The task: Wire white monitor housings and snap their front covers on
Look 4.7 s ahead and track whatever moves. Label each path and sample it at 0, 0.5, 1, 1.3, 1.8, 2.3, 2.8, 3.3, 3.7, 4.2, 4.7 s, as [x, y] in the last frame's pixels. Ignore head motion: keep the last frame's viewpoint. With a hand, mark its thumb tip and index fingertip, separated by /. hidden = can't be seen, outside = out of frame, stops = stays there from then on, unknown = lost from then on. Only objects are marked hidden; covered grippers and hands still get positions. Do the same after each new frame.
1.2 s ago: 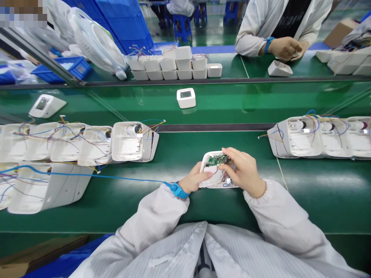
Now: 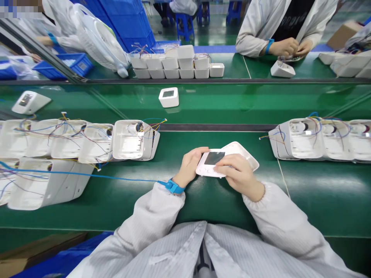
white front cover with display and green circuit board: [212, 163] [216, 156] [212, 153] [210, 159] [210, 160] [211, 160] [213, 160] [214, 160] [215, 160] stops
white monitor housing with wires: [239, 157] [241, 156] [226, 177] [225, 182] [223, 179] stops
left hand: [199, 149]/[209, 150] [223, 174]/[216, 145] [214, 175]/[208, 143] [213, 182]/[212, 148] [213, 183]/[211, 150] unknown
right hand: [224, 168]/[215, 172] [225, 162]/[218, 156] [229, 161]/[224, 160] [228, 169]/[224, 169] [223, 167]/[221, 168] [217, 163]/[220, 166] stops

